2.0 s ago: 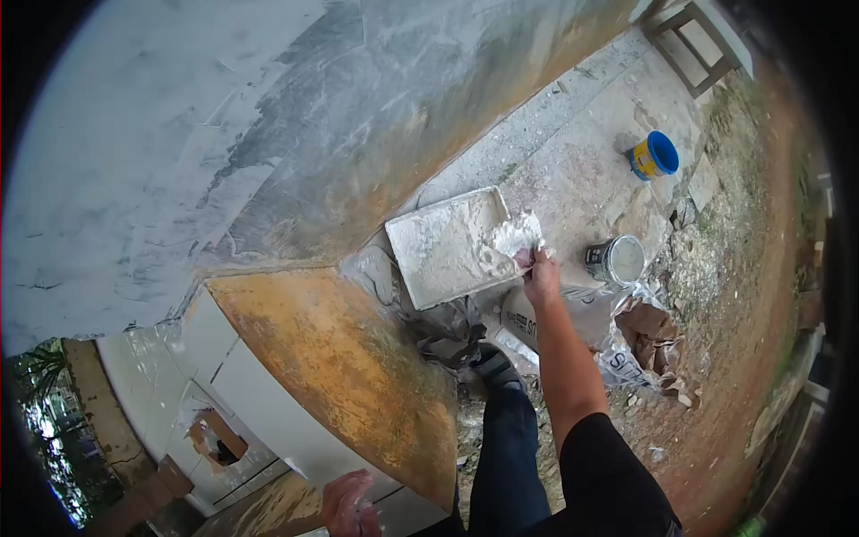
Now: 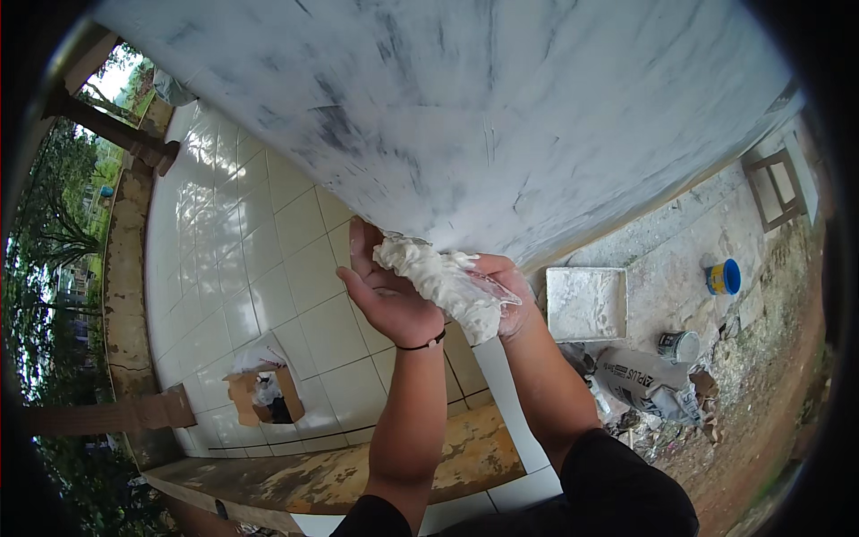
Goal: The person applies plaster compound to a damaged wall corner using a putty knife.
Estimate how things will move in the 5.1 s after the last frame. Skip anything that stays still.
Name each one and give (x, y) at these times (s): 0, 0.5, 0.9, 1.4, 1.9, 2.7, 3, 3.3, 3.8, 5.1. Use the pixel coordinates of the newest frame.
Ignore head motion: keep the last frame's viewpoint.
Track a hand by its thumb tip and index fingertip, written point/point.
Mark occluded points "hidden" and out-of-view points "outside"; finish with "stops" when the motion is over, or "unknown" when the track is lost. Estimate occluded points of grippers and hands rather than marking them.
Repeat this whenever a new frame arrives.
plaster-covered putty knife: (450, 285) (450, 268) (454, 264) (460, 264) (463, 266) (470, 275) (505, 307) (514, 307) (480, 324) (448, 251)
left hand: (337, 270)/(362, 216) (341, 257)/(369, 209) (348, 261)/(373, 216) (353, 262)/(382, 218) (360, 270)/(377, 223) (364, 272)/(377, 229) (364, 285)/(383, 241) (373, 308)/(396, 270) (367, 318)/(390, 286) (350, 265)/(385, 222)
right hand: (464, 251)/(429, 260) (476, 257)/(455, 270) (481, 256)/(480, 274) (485, 247)/(457, 259) (485, 251)/(479, 267) (506, 266)/(502, 280) (541, 286)/(525, 288) (556, 298)/(538, 290) (513, 306)/(509, 319) (486, 236)/(483, 243)

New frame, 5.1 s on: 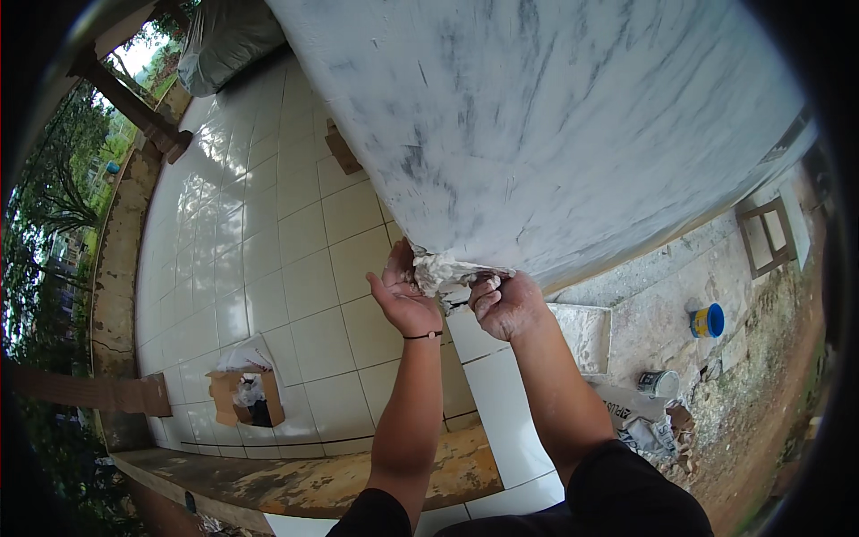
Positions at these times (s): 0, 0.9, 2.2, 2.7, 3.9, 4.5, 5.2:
plaster-covered putty knife: (454, 273) (457, 273) (449, 314) (426, 293) (464, 274) (496, 299) (461, 293)
right hand: (488, 263)/(485, 269) (499, 279)/(496, 272) (471, 343)/(469, 327) (445, 328)/(446, 314) (497, 290)/(497, 283) (521, 314)/(524, 306) (487, 304)/(490, 298)

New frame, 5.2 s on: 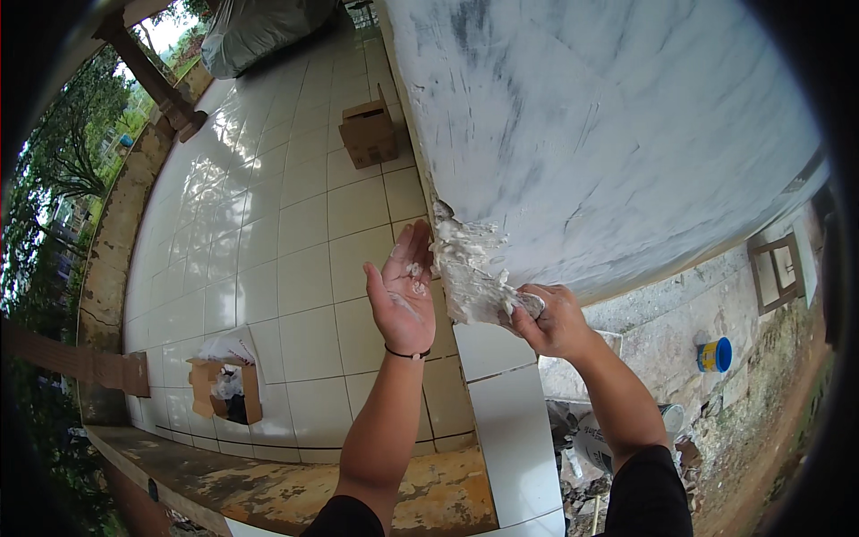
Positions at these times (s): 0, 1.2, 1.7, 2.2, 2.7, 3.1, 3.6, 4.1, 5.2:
plaster-covered putty knife: (481, 294) (460, 335) (432, 293) (467, 308) (476, 302) (480, 316) (514, 294) (493, 295) (500, 305)
left hand: (362, 264)/(410, 225) (357, 269)/(405, 233) (328, 265)/(371, 234) (356, 263)/(403, 233) (369, 265)/(419, 233) (374, 265)/(422, 233) stops
right hand: (512, 310)/(515, 303) (483, 368)/(490, 360) (429, 337)/(436, 338) (484, 340)/(490, 336) (504, 314)/(507, 316) (503, 329)/(506, 328) (543, 314)/(550, 317) (521, 315)/(526, 320) (525, 335)/(522, 328)

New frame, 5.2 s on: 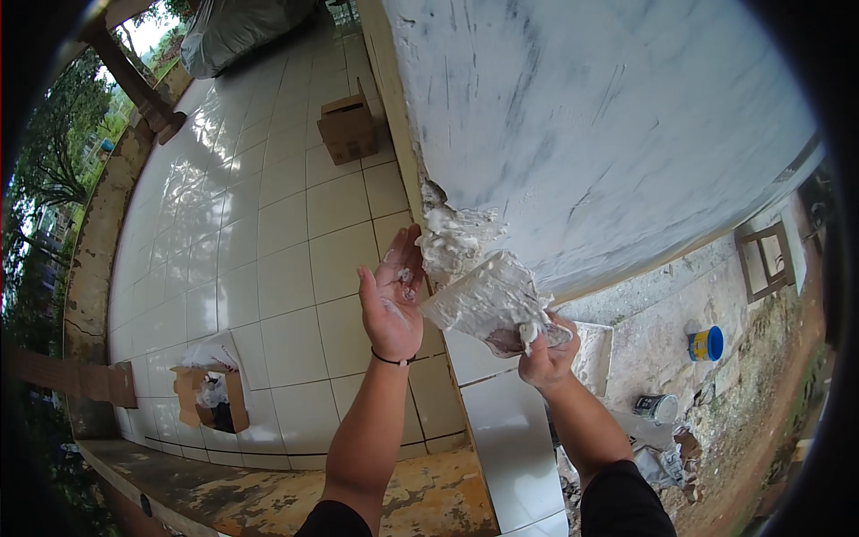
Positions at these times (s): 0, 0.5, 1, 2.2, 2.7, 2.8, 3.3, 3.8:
plaster-covered putty knife: (494, 303) (465, 295) (450, 310) (468, 290) (441, 301) (432, 296) (441, 286) (474, 293)
left hand: (358, 268)/(404, 232) (329, 252)/(391, 219) (325, 236)/(388, 209) (336, 263)/(407, 209) (313, 272)/(378, 209) (301, 263)/(368, 206) (324, 245)/(403, 200) (339, 251)/(409, 202)
right hand: (523, 336)/(519, 327) (497, 322)/(492, 298) (475, 329)/(466, 317) (500, 334)/(505, 329) (476, 345)/(478, 340) (459, 344)/(459, 339) (461, 334)/(466, 331) (507, 335)/(512, 334)

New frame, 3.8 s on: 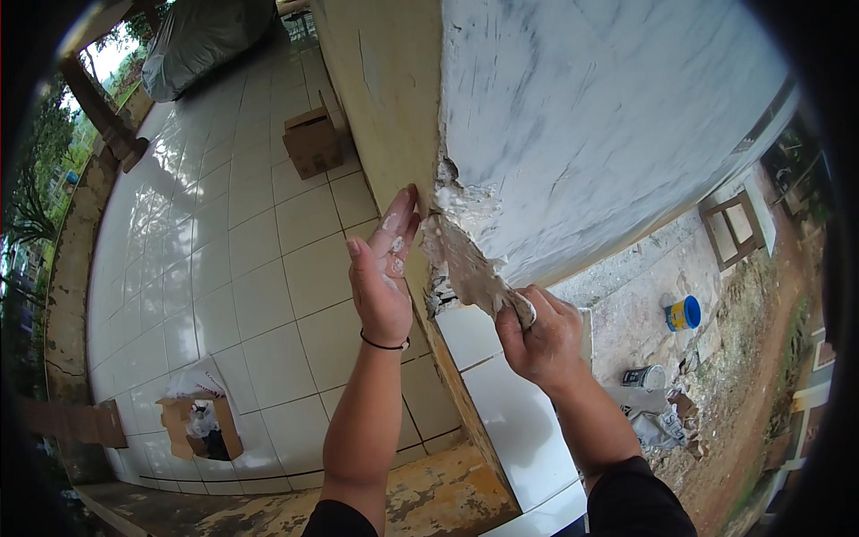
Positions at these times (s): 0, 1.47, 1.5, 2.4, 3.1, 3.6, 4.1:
plaster-covered putty knife: (472, 271) (438, 284) (439, 285) (464, 289) (511, 346) (637, 389) (589, 348)
left hand: (347, 239)/(403, 194) (263, 244)/(324, 197) (266, 244)/(325, 197) (291, 262)/(346, 225) (369, 344)/(386, 323) (497, 475)/(497, 455) (580, 352)/(598, 346)
right hand: (508, 306)/(512, 304) (473, 305)/(461, 300) (473, 307)/(460, 302) (492, 314)/(476, 314) (550, 353)/(539, 345) (643, 389)/(637, 395) (594, 354)/(595, 358)

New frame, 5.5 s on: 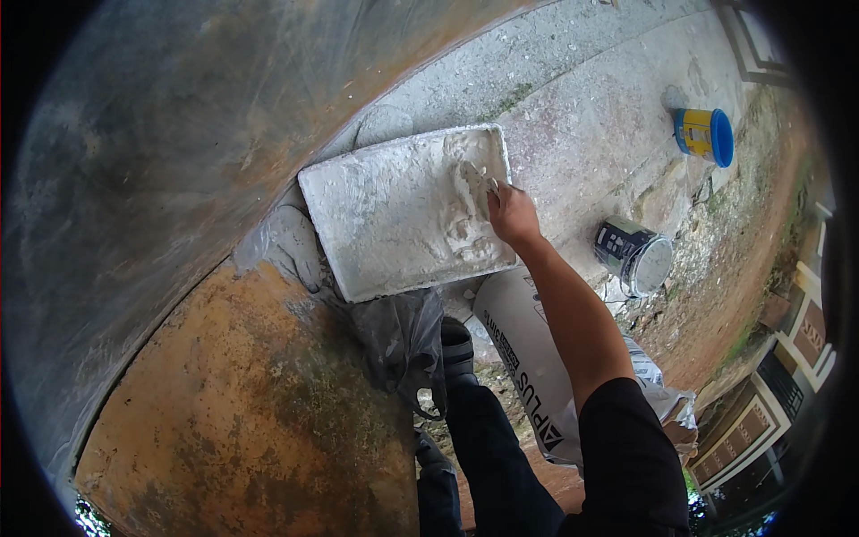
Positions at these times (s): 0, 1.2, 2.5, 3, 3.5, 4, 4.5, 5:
plaster-covered putty knife: (475, 187) (475, 214) hidden hidden hidden hidden hidden hidden
right hand: (492, 193)/(495, 191) (494, 212)/(503, 213) unknown

